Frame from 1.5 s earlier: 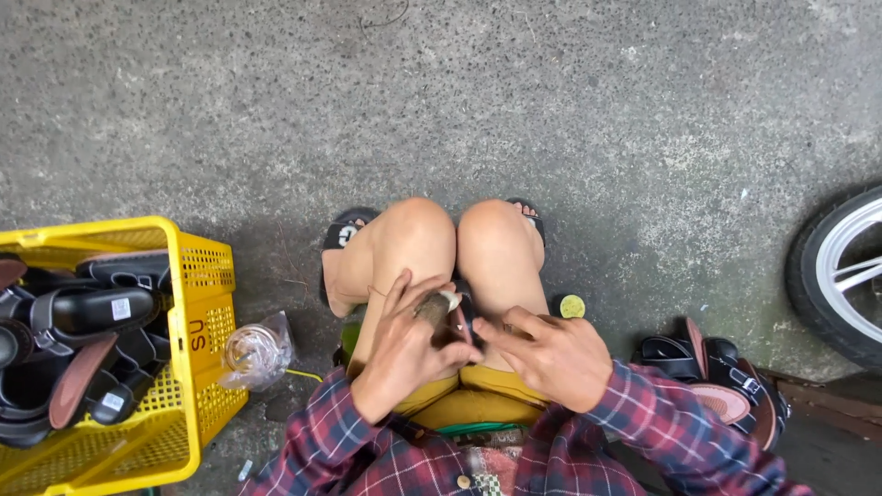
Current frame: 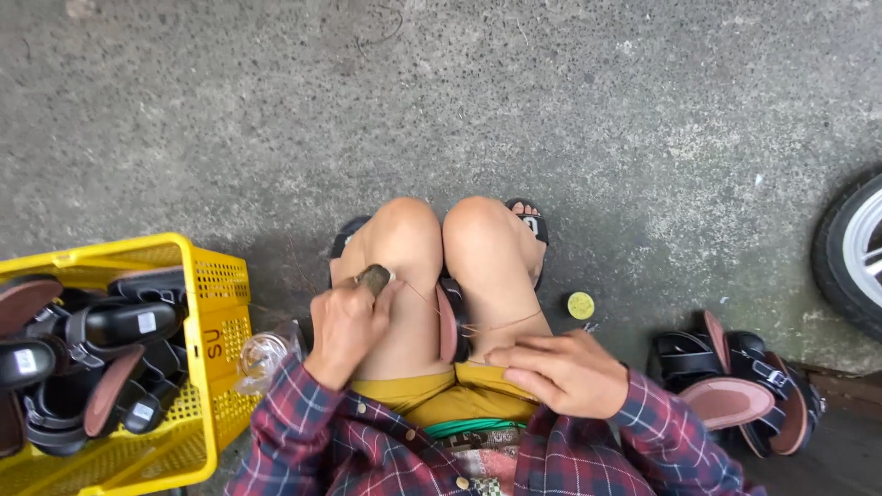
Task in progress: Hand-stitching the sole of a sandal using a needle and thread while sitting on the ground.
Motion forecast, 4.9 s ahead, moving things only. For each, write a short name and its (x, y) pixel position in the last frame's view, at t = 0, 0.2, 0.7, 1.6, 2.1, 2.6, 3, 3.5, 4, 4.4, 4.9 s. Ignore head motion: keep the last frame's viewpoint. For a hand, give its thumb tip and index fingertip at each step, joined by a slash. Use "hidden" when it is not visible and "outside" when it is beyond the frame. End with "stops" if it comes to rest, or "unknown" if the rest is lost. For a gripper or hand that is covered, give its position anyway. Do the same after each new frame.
black sandal with pink sole: (452, 320) (452, 320) (452, 320) (452, 320) (452, 320) (452, 320) (467, 303) (441, 301) (465, 294) (460, 304) (456, 307)
wooden-handled stitching awl: (504, 361) (501, 355) (494, 342) (506, 349) (513, 353) (508, 336) (505, 321) (487, 316) (503, 369) (502, 351) (498, 352)
brown stitching thread: (430, 306) (494, 321) (472, 327) (490, 327) (476, 350) (506, 318) (519, 299) (519, 299) (519, 299) (512, 322) (510, 319)
left hand: (395, 287)/(383, 280) (450, 331)/(447, 316) (456, 351)/(453, 347) (390, 340)/(392, 343) (441, 232)/(449, 262) (388, 248)/(364, 249) (473, 365)/(457, 305) (476, 358)/(452, 310) (479, 398)/(452, 315) (437, 379)/(433, 376) (439, 363)/(442, 353)
right hand: (517, 367)/(497, 355) (533, 352)/(519, 335) (508, 357)/(501, 340) (849, 200)/(833, 175) (499, 364)/(495, 361) (549, 306)/(527, 286) (515, 337)/(481, 318) (494, 335)/(471, 320) (495, 383)/(483, 365) (492, 361)/(483, 342) (491, 361)/(474, 347)

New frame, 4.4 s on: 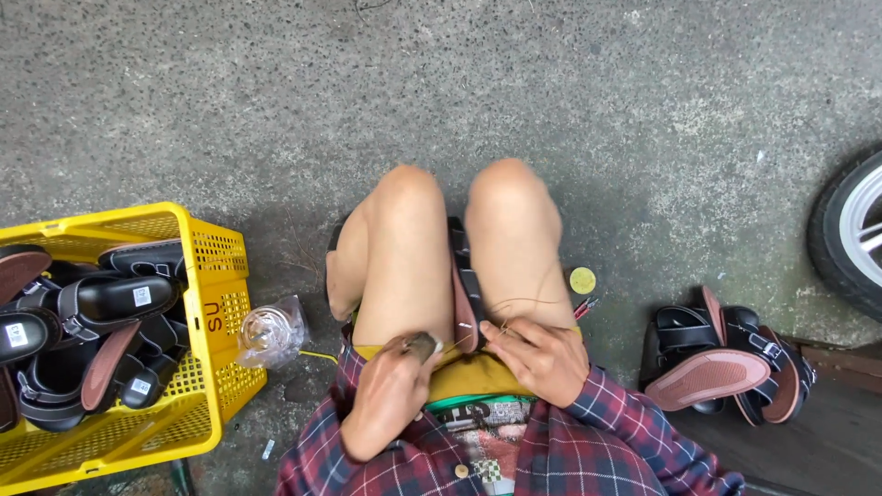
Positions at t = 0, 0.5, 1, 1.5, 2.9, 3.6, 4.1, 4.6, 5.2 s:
black sandal with pink sole: (463, 287) (462, 289) (467, 293) (490, 274) stops
wooden-handled stitching awl: (504, 332) (500, 334) (490, 332) (533, 360) (501, 333) (498, 328) (522, 326) (509, 330) (496, 334)
brown stitching thread: (515, 303) (513, 300) (505, 304) (495, 305) (501, 280) (492, 302) (476, 331) (607, 309) (437, 329)
left hand: (438, 360)/(433, 357) (439, 344)/(443, 334) (441, 352)/(435, 334) (418, 328)/(389, 346) (457, 346)/(455, 336) (447, 365)/(447, 354) (425, 371)/(415, 374) (407, 372)/(395, 378) (385, 182)/(393, 213)
right hand: (494, 342)/(484, 323) (493, 343)/(476, 328) (486, 346)/(467, 328) (532, 367)/(504, 313) (493, 350)/(490, 322) (508, 335)/(494, 318) (514, 343)/(496, 331) (814, 208)/(821, 189) (480, 348)/(477, 343)

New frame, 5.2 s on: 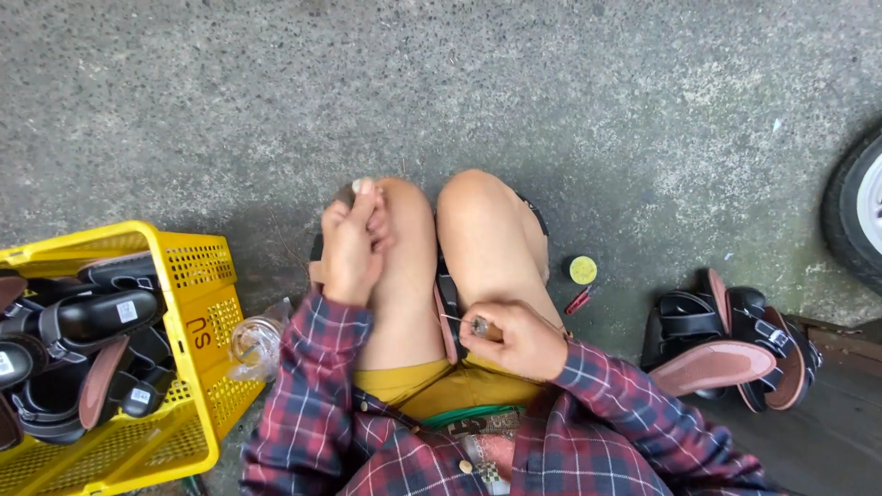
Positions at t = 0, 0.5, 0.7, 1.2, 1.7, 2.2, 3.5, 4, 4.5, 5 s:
black sandal with pink sole: (448, 303) (438, 297) (436, 297) (427, 291) (435, 290) (447, 300) stops
wooden-handled stitching awl: (485, 328) (495, 321) (498, 318) (490, 331) (494, 342) (512, 333) hidden (515, 372) (506, 355) (498, 339)
brown stitching thread: (425, 325) (374, 311) (353, 305) (353, 305) (447, 341) (459, 344) (552, 308) (470, 365) (380, 316) (345, 308)
left hand: (363, 175)/(373, 207) (456, 358)/(433, 287) (462, 361)/(435, 295) (462, 362)/(434, 332) (433, 363)/(446, 348) (442, 355)/(436, 333) (398, 379)/(401, 373) (399, 284)/(409, 302) (331, 256)/(286, 222) (468, 382)/(432, 313)
right hand: (469, 343)/(466, 338) (506, 337)/(471, 318) (505, 336)/(466, 321) (484, 352)/(469, 332) (493, 355)/(473, 339) (526, 345)/(492, 326) (714, 284)/(740, 236) (505, 383)/(501, 380) (505, 359)/(475, 337) (511, 361)/(468, 343)

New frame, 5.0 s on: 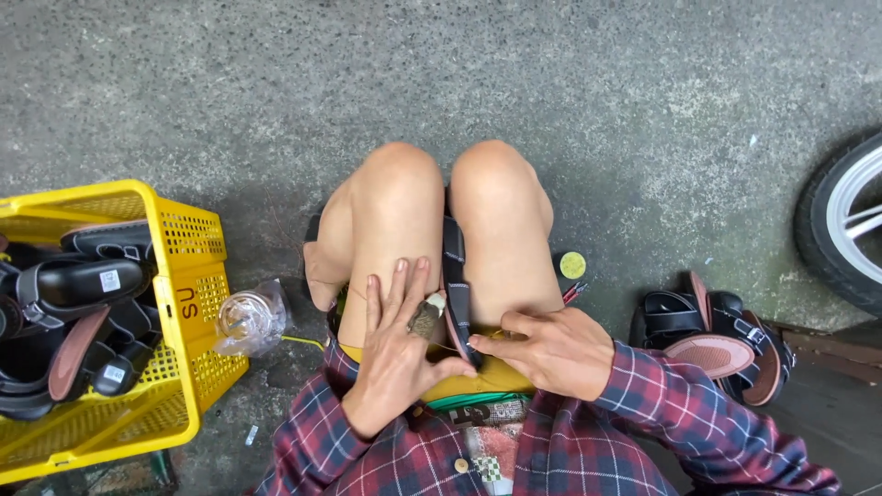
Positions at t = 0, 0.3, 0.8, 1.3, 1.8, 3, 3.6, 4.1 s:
wooden-handled stitching awl: (507, 335) (497, 336) (499, 334) (561, 334) (510, 341) (532, 376) (529, 337) (520, 334)
brown stitching thread: (358, 295) (358, 295) (452, 344) (499, 341) (481, 340) (446, 340) (555, 300) (555, 300)
left hand: (477, 376)/(442, 306) (474, 369)/(443, 313) (442, 349)/(444, 335) (422, 343)/(425, 343) (399, 309)/(380, 328) (364, 262)/(367, 269) (472, 373)/(448, 295) (481, 380)/(439, 344)
right hand: (520, 357)/(477, 337) (490, 355)/(475, 339) (492, 351)/(476, 336) (571, 355)/(543, 341) (526, 353)/(513, 339) (519, 397)/(521, 396) (524, 357)/(490, 336) (519, 360)/(483, 342)

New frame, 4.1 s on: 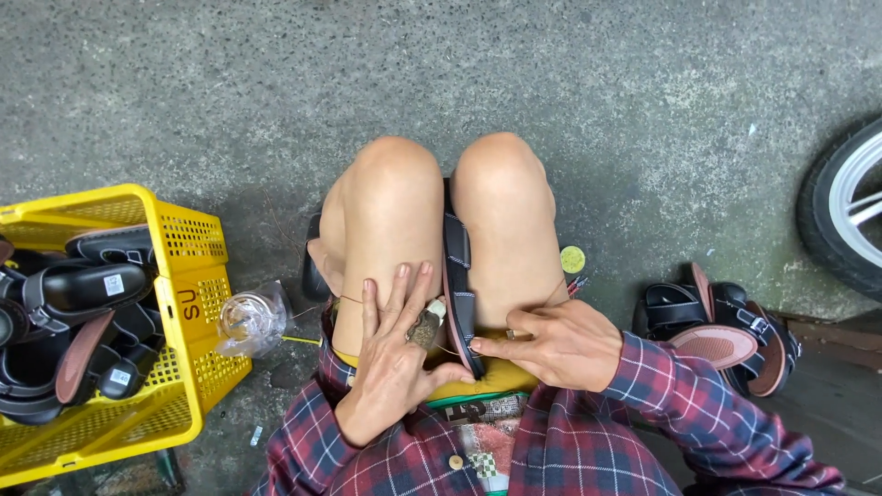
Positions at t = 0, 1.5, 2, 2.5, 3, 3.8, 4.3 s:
wooden-handled stitching awl: (515, 333) (537, 349) (529, 342) (514, 346) hidden hidden (511, 330)
brown stitching thread: (353, 299) (471, 340) (466, 341) (472, 343) (527, 333) (408, 328) (528, 299)
left hand: (476, 381)/(434, 345) (375, 324)/(371, 317) (392, 334)/(369, 346) (396, 365)/(359, 384) (389, 346)/(399, 360) (367, 292)/(344, 250) (476, 376)/(434, 314)
right hand: (515, 360)/(479, 342) (522, 369)/(501, 312) (545, 350)/(535, 333) (528, 358)/(516, 349) (803, 242)/(746, 248) (692, 276)/(674, 228) (516, 351)/(481, 331)

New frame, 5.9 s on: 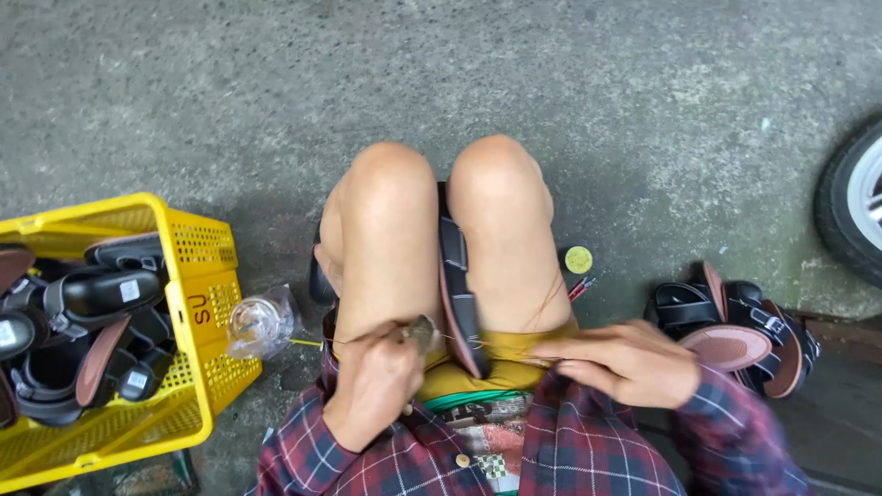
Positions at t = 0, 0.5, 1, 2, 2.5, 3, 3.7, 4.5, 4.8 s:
black sandal with pink sole: (456, 287) (456, 287) (456, 287) (456, 287) (456, 287) (470, 271) (473, 245) (464, 257) (459, 260)
wooden-handled stitching awl: (549, 358) (540, 343) (514, 344) (524, 353) (530, 359) (510, 315) (513, 320) (525, 312) (518, 313)
brown stitching thread: (489, 346) (481, 335) (475, 338) (591, 296) (433, 325) (562, 312) (562, 312) (525, 314) (509, 314)
left hand: (419, 343)/(420, 332) (388, 315)/(377, 321) (397, 347)/(361, 364) (374, 354)/(385, 366) (323, 239)/(339, 260) (439, 338)/(405, 355) (466, 341)/(431, 340) (456, 352)/(436, 359) (280, 295)/(245, 299)
right hand: (571, 368)/(542, 348) (550, 347)/(546, 336) (531, 358)/(522, 343) outside (514, 371)/(515, 369) (494, 336)/(481, 291) (497, 345)/(476, 289) (518, 329)/(493, 284) (556, 290)/(556, 273)

